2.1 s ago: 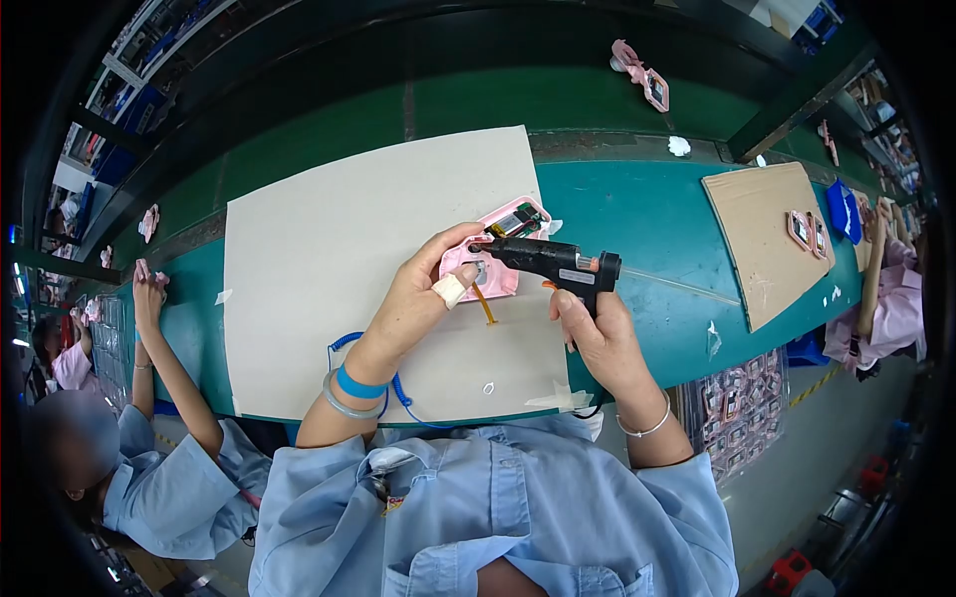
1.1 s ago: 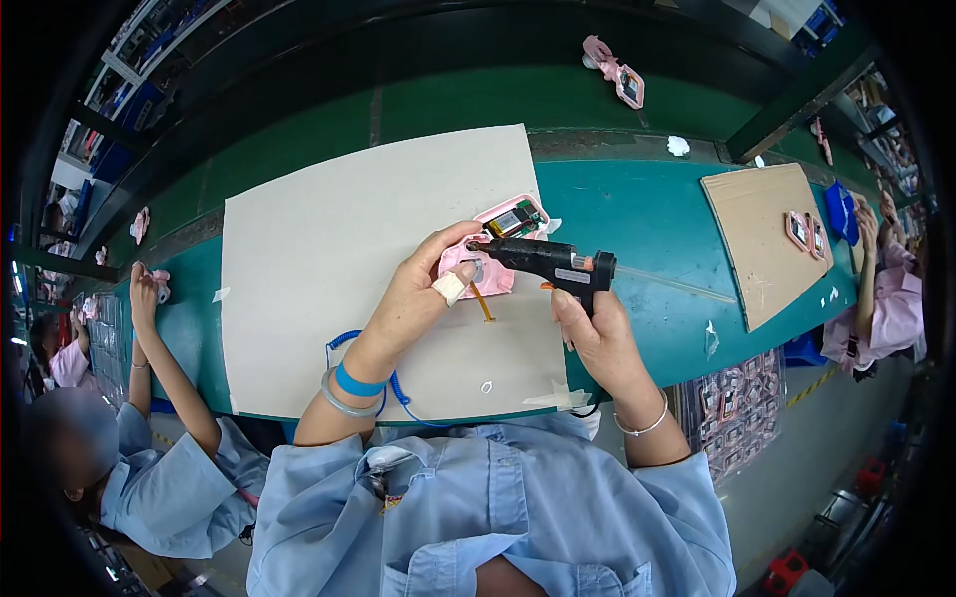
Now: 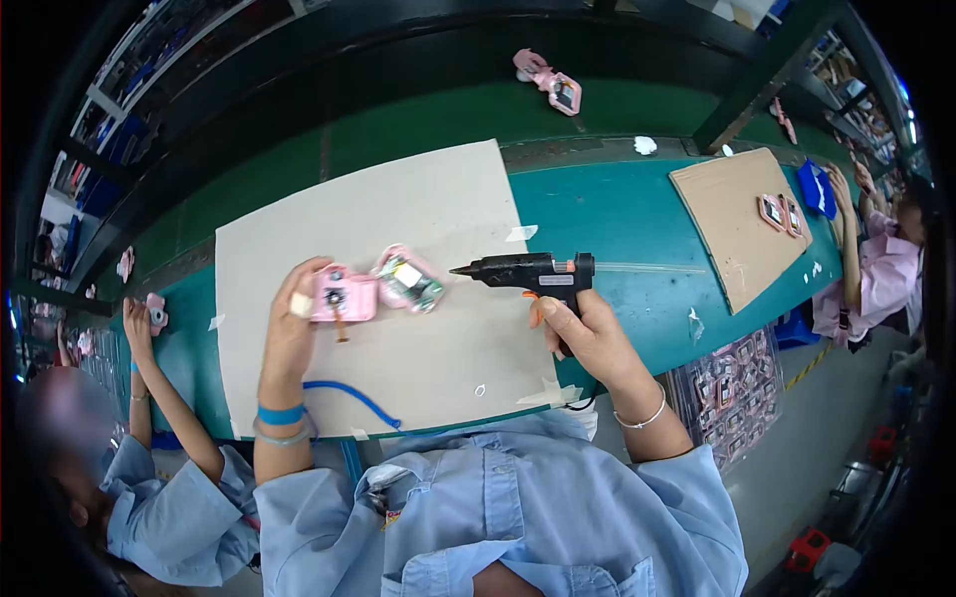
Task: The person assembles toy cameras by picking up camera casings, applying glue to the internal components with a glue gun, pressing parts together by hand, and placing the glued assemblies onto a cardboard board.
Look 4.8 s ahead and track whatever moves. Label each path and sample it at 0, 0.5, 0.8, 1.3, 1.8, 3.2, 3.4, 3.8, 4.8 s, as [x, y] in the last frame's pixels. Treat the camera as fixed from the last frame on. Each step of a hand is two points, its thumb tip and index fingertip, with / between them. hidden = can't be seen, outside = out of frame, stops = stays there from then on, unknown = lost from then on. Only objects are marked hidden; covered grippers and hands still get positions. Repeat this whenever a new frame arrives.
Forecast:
black hot glue gun: [535, 273] [585, 245] [608, 239] [611, 243] [617, 236] [554, 259] [542, 257] stops
pink toy camera casing: [373, 288] [269, 277] [269, 277] [269, 277] hidden hidden hidden hidden hidden
pink toy camera casing: [548, 82] [548, 82] [548, 82] [511, 88] [523, 71] [486, 265] stops
left hand: [310, 275]/[330, 262] [241, 220]/[243, 205] [469, 54]/[463, 43] [498, 65]/[496, 66] [499, 46]/[512, 41] [448, 248]/[466, 227] [443, 248]/[463, 229] [446, 249]/[466, 230] [451, 251]/[466, 230]
right hand: [543, 304]/[537, 296] [594, 272]/[583, 281] [619, 267]/[603, 271] [624, 270]/[606, 259] [626, 266]/[610, 254] [560, 289]/[550, 289] [551, 287]/[543, 293] stops

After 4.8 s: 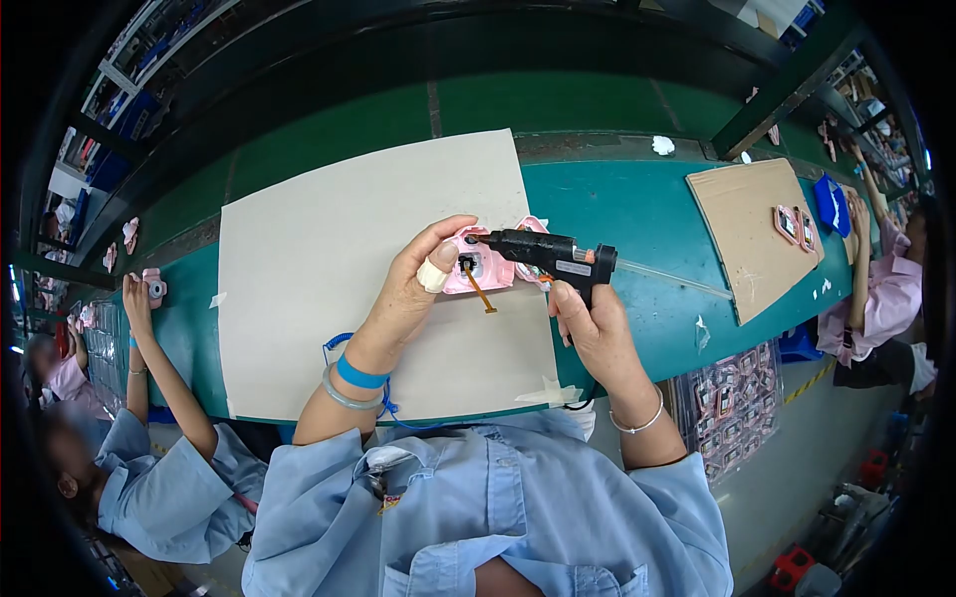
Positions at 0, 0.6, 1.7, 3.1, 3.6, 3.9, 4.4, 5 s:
black hot glue gun: [551, 254] [550, 257] [598, 252] [729, 278] [722, 280] [724, 278] [742, 280] [743, 283]
pink toy camera casing: [490, 260] [490, 260] [264, 259] hidden hidden hidden hidden hidden
pink toy camera casing: hidden hidden [776, 132] [776, 132] [777, 128] [752, 129] [681, 108] [552, 270]
left hand: [457, 243]/[475, 222] [461, 245]/[476, 223] [217, 262]/[223, 247] [710, 79]/[702, 75] [735, 91]/[730, 94] [702, 82]/[699, 82] [604, 80]/[605, 78] [491, 252]/[491, 227]
right hand: [558, 288]/[558, 292] [558, 292]/[557, 288] [606, 280]/[588, 274] [733, 301]/[716, 297] [730, 300]/[711, 295] [729, 299]/[710, 297] [743, 303]/[723, 296] [737, 305]/[712, 301]

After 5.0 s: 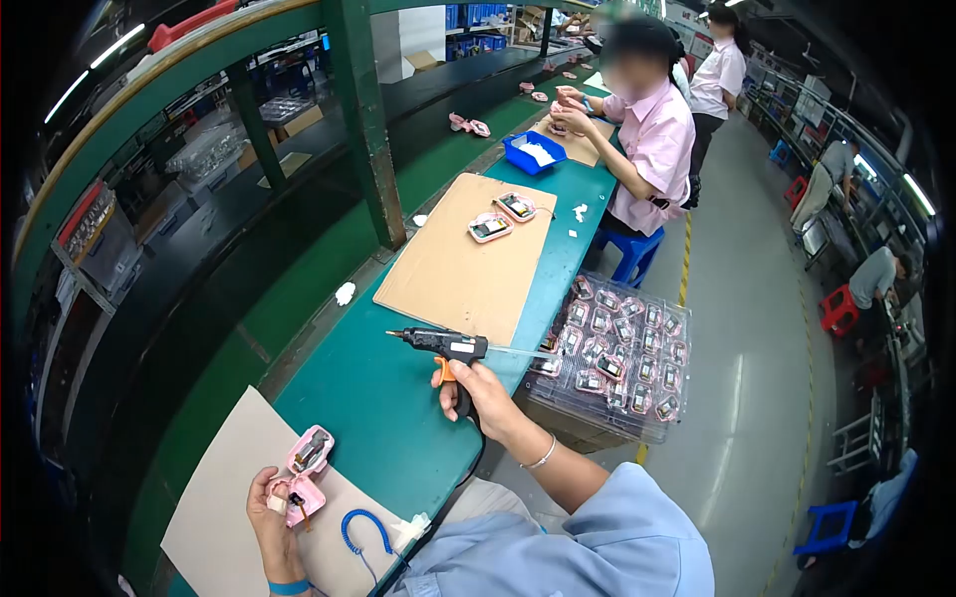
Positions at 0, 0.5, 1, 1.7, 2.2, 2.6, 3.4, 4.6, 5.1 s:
black hot glue gun: [445, 343] [310, 421] [289, 469] [289, 468] [288, 468] [287, 469] [291, 472] [290, 466] [318, 409]
pink toy camera casing: [303, 475] [257, 490] [241, 506] [242, 507] [244, 506] [243, 507] [243, 508] [230, 522] [195, 574]
left hand: [284, 483]/[274, 467] [260, 493]/[256, 477] [227, 504]/[245, 482] stops
right hand: [455, 363]/[437, 380] [331, 436]/[328, 444] [302, 486]/[304, 482] [304, 485]/[310, 484] [302, 486]/[309, 480] [301, 485]/[309, 482] [307, 492]/[313, 485] [303, 477]/[313, 485] [331, 416]/[328, 446]

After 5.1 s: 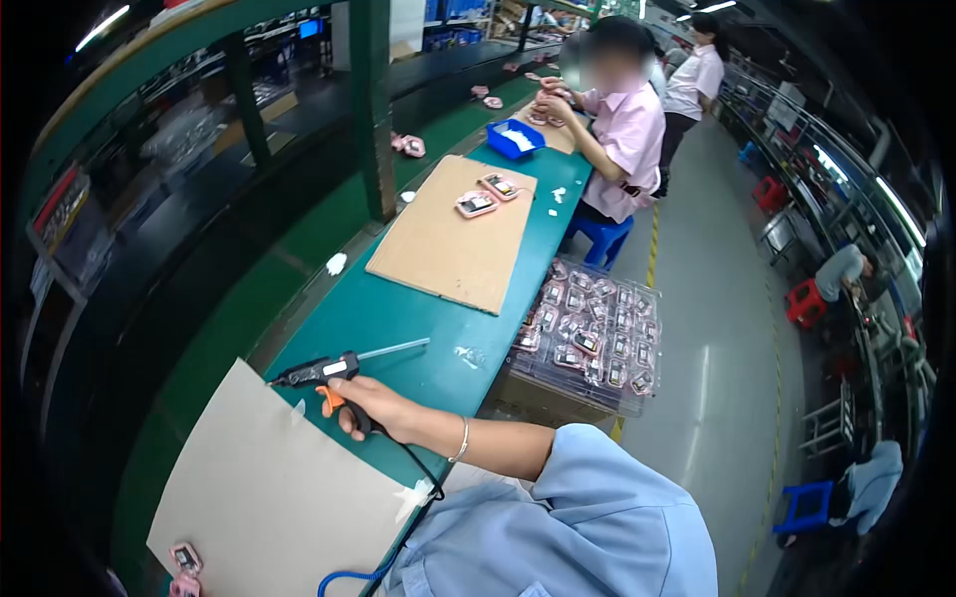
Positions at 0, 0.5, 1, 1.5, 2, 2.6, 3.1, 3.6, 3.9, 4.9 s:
black hot glue gun: [320, 370] [321, 375] [328, 372] [334, 361] [327, 364] [329, 359] [322, 367] [328, 317] [397, 246] [426, 236]
pink toy camera casing: [408, 145] [408, 145] [408, 145] [408, 145] [408, 145] [408, 145] [408, 145] [408, 145] [408, 145] [336, 197]
left hand: [180, 591]/[185, 583] [157, 510]/[149, 497] [343, 480]/[350, 463] [382, 478]/[391, 464] [376, 460]/[386, 457] [366, 454]/[377, 452] [362, 450]/[373, 445] [358, 438]/[368, 432] [322, 353]/[333, 348] [322, 190]/[318, 185]
right hand: [334, 376]/[329, 409] [333, 383]/[332, 412] [340, 383]/[334, 409] [348, 376]/[335, 391] [338, 384]/[329, 386] [339, 384]/[333, 383] [332, 391]/[325, 386] [337, 343]/[328, 341] [400, 270]/[391, 268] [431, 249]/[425, 253]

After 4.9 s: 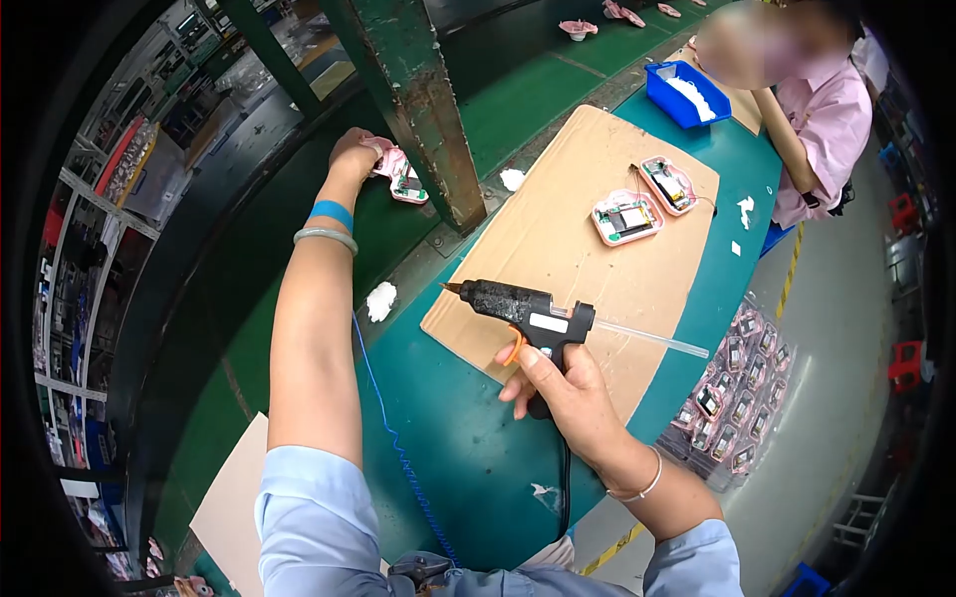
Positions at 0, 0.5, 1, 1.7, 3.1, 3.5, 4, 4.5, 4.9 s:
black hot glue gun: [523, 310] [526, 319] [535, 332] [314, 573] [306, 565] [310, 562] [313, 566] stops
pink toy camera casing: [396, 169] [328, 260] [281, 548] [286, 582] hidden [279, 593] [283, 592] [285, 591] [248, 583]
left hand: [378, 154]/[376, 142] [292, 252]/[301, 241] [258, 499]/[254, 488] [273, 561]/[271, 546] unknown
right hand: [526, 352]/[518, 338] [526, 364]/[515, 351] [533, 368]/[522, 349] [332, 596]/[334, 580] [324, 586]/[335, 583] [330, 586]/[333, 572] [333, 590]/[334, 573] [329, 592]/[336, 581] [325, 586]/[337, 583]

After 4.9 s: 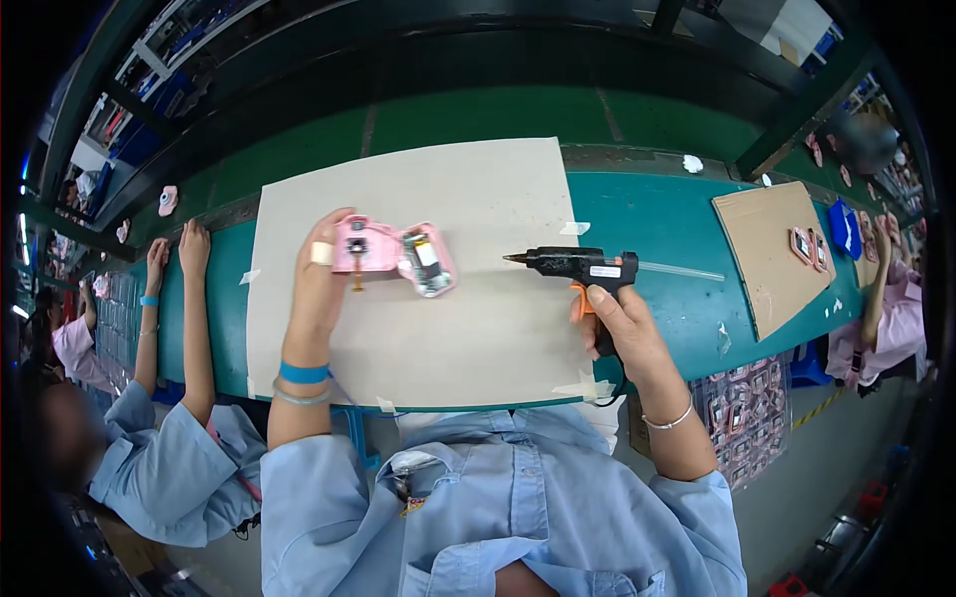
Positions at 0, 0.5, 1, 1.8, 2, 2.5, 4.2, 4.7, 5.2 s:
black hot glue gun: [580, 266] [605, 260] [664, 212] [657, 189] [664, 189] [654, 185] hidden hidden [650, 181]
pink toy camera casing: [391, 252] [277, 252] [277, 252] hidden hidden hidden hidden hidden hidden
left hand: [333, 226]/[353, 211] [238, 245]/[231, 227] [544, 287]/[562, 278] [609, 268]/[616, 272] [608, 268]/[615, 275] [654, 272]/[661, 282] unknown
right hand: [595, 286]/[581, 298] [609, 284]/[592, 287] [662, 232]/[639, 231] [651, 206]/[632, 213] [656, 206]/[637, 216] [651, 202]/[634, 208] unknown

